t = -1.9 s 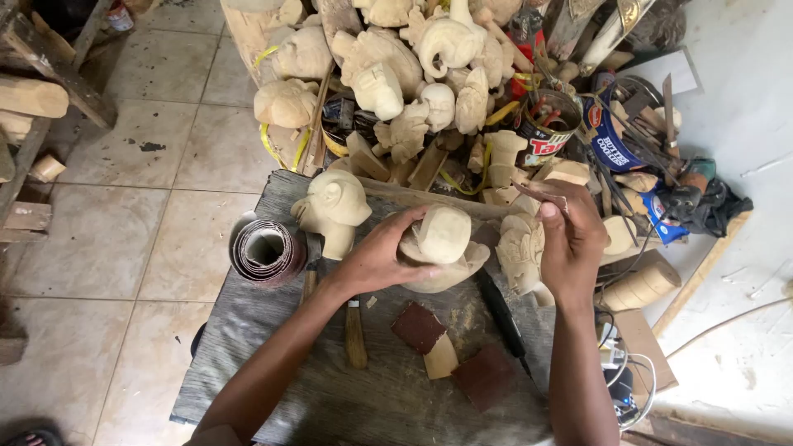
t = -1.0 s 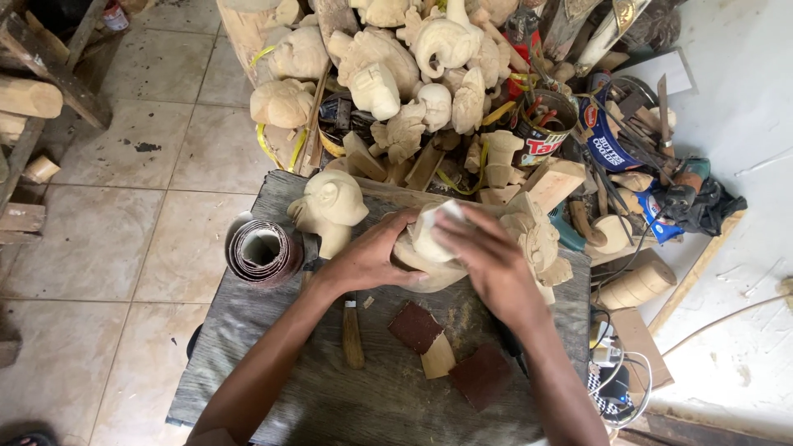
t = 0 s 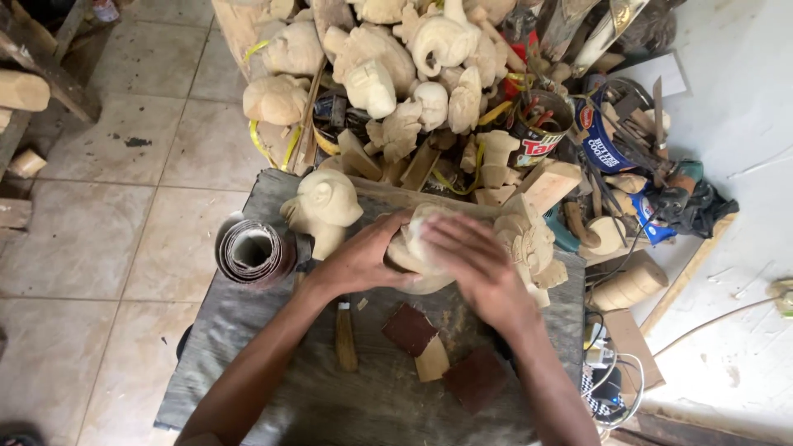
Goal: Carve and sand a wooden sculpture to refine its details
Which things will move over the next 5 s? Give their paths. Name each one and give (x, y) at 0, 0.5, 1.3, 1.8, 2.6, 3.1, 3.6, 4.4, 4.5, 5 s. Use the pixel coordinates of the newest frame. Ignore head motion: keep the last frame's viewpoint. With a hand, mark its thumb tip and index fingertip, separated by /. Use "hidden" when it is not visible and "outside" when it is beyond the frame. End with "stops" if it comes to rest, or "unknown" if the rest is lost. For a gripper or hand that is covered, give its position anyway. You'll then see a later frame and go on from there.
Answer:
pale wooden figure carving with blocky head: (419, 250) (414, 254) (417, 252) (434, 249) (418, 250) (439, 249) (439, 252) (451, 252) (449, 252) (426, 242)
small folded sandpaper piece: (424, 232) (413, 236) (420, 232) (469, 202) (425, 229) (494, 222) (482, 213) (477, 216) (467, 205) (483, 197)
left hand: (430, 289)/(426, 218) (432, 289)/(429, 220) (431, 285)/(428, 213) (429, 285)/(426, 216) (428, 286)/(426, 219) (434, 299)/(423, 222) (431, 284)/(438, 215) (455, 291)/(455, 230) (455, 287)/(451, 225) (391, 223)/(367, 174)
right hand: (434, 257)/(418, 246) (422, 272)/(413, 257) (437, 261)/(418, 249) (481, 218)/(467, 203) (441, 256)/(421, 246) (500, 224)/(480, 219) (504, 216)/(483, 210) (498, 228)/(476, 212) (495, 228)/(474, 213) (514, 210)/(489, 208)

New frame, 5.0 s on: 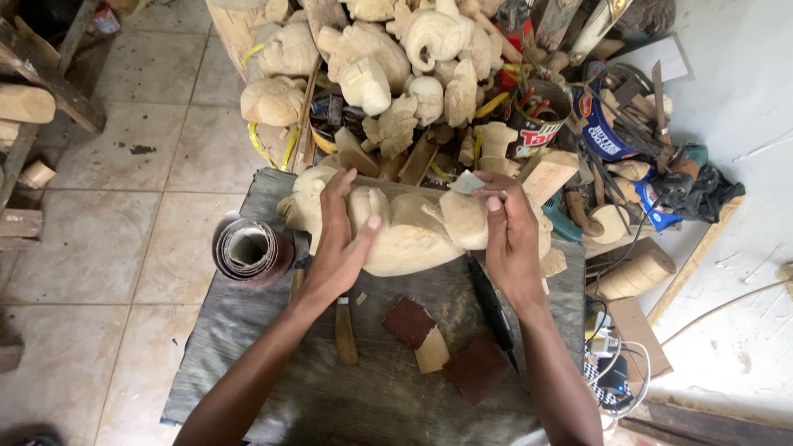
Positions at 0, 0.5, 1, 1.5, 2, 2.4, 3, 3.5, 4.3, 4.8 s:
pale wooden figure carving with blocky head: (415, 232) (412, 218) (400, 222) (404, 224) (407, 225) (410, 227) (413, 228) (408, 226) (403, 214) (414, 216)
small folded sandpaper piece: (470, 185) (468, 185) (444, 222) (452, 214) (455, 218) (453, 215) (463, 213) (456, 226) (456, 199) (465, 192)
left hand: (380, 214)/(356, 167) (392, 184)/(379, 153) (389, 190)/(384, 156) (398, 192)/(391, 162) (405, 198)/(398, 167) (407, 200)/(400, 169) (413, 204)/(404, 170) (404, 196)/(395, 164) (394, 181)/(380, 152) (404, 218)/(382, 172)
right hand: (500, 196)/(476, 196) (494, 197)/(468, 195) (467, 246)/(439, 235) (479, 252)/(454, 221) (482, 257)/(455, 219) (472, 252)/(453, 214) (474, 252)/(459, 212) (471, 268)/(451, 231) (466, 239)/(445, 201) (472, 209)/(460, 185)

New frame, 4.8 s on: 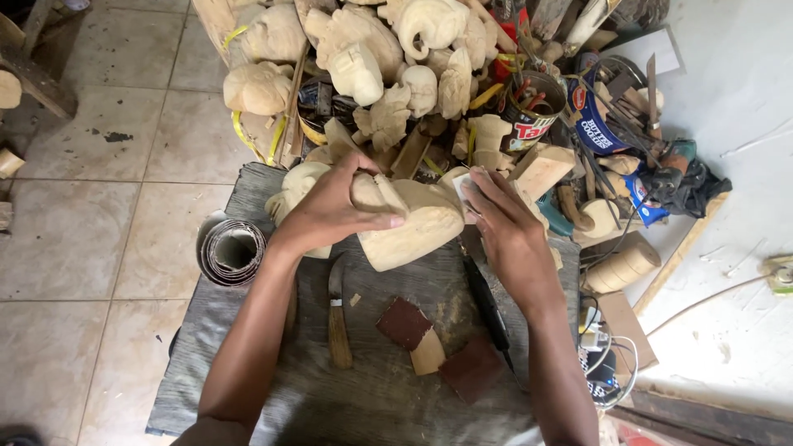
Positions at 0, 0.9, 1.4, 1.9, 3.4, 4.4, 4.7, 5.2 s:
small folded sandpaper piece: (467, 195) (482, 174) (480, 172) (483, 174) (493, 168) (474, 177) (474, 174) (464, 183)
left hand: (404, 222)/(379, 171) (401, 216)/(393, 183) (402, 214)/(396, 179) (398, 215)/(394, 181) (399, 201)/(391, 174) (401, 203)/(391, 173) (410, 214)/(400, 185) (425, 231)/(417, 195)
right hand: (474, 212)/(463, 186) (480, 197)/(472, 189) (486, 194)/(470, 186) (486, 203)/(473, 191) (491, 198)/(483, 186) (485, 193)/(473, 181) (486, 193)/(472, 184) (473, 200)/(466, 190)

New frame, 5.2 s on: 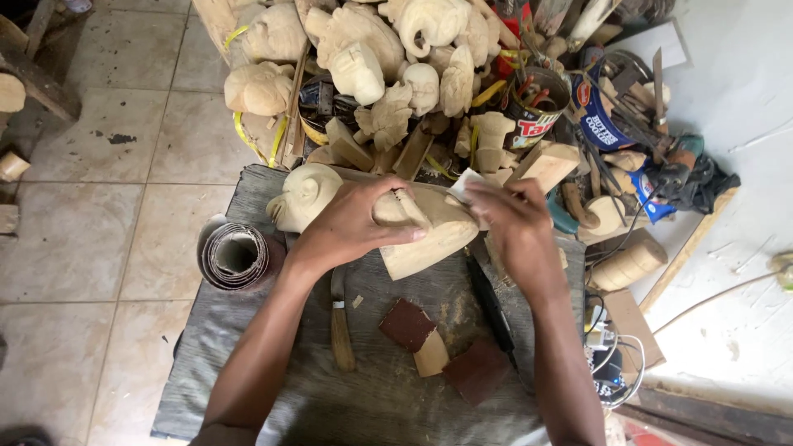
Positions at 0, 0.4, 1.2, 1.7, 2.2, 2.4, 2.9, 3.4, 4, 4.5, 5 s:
pale wooden figure carving with blocky head: (428, 229) (434, 226) (417, 213) (417, 213) (429, 240) (431, 242) (427, 231) stops
small folded sandpaper piece: (466, 185) (477, 182) (480, 173) (500, 178) (479, 179) (476, 180) (450, 197) (490, 190) (446, 186) (443, 191) (440, 197)
left hand: (426, 235)/(418, 197) (428, 237)/(421, 199) (399, 215)/(392, 180) (398, 223)/(389, 185) (433, 272)/(430, 204) (432, 284)/(423, 192) (455, 268)/(435, 188) (437, 255)/(424, 187) (446, 251)/(432, 184) (441, 258)/(421, 185) (433, 259)/(427, 192)
right hand: (475, 202)/(468, 192) (500, 198)/(489, 190) (492, 196)/(481, 181) (508, 187)/(491, 166) (491, 194)/(479, 168) (494, 197)/(476, 172) (461, 233)/(445, 203) (504, 206)/(485, 176) (462, 223)/(449, 190) (460, 229)/(448, 198) (446, 236)/(439, 209)

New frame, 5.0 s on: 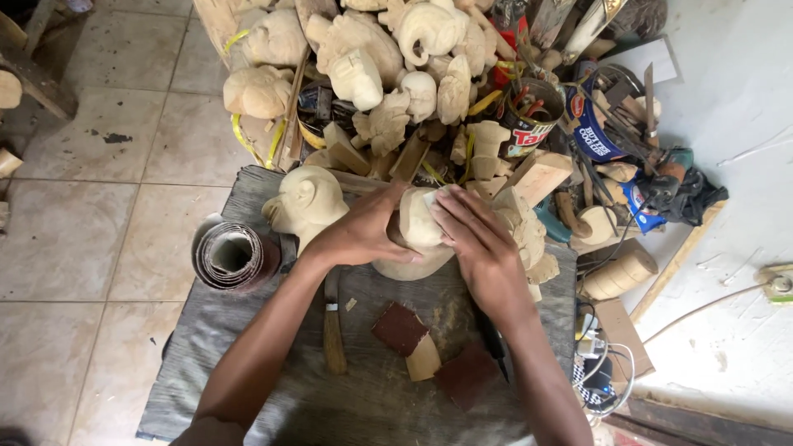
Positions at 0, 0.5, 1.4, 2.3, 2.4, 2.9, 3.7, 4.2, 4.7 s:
small folded sandpaper piece: (435, 201) (436, 198) (435, 198) (436, 200) (435, 196) (424, 204) (422, 212) stops
left hand: (427, 262)/(423, 196) (427, 262)/(427, 187) (426, 278)/(422, 193) (423, 274)/(417, 191) stops

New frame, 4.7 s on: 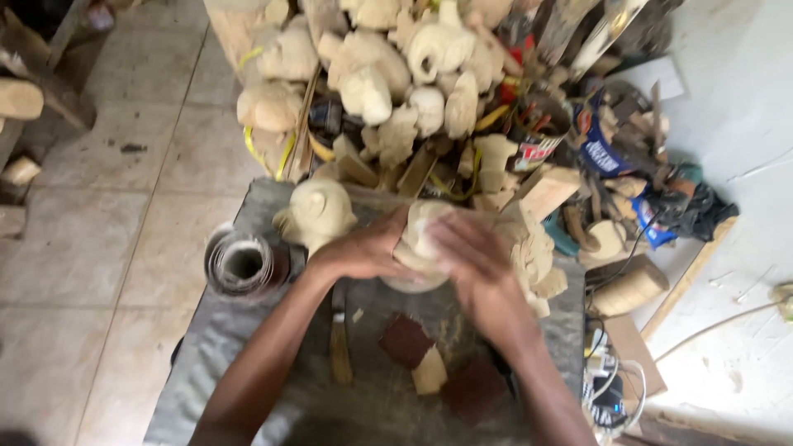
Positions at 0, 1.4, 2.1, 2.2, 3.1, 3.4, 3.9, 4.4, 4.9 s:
small folded sandpaper piece: (428, 230) (433, 226) (435, 226) (442, 223) (422, 227) (430, 223) (431, 226) (440, 214) (433, 219)
right hand: (447, 266)/(433, 237) (438, 268)/(434, 242) (444, 263)/(431, 241) (454, 253)/(445, 229) (436, 261)/(422, 239) (440, 256)/(432, 232) (442, 254)/(431, 231) (438, 257)/(423, 233) (447, 239)/(437, 214)

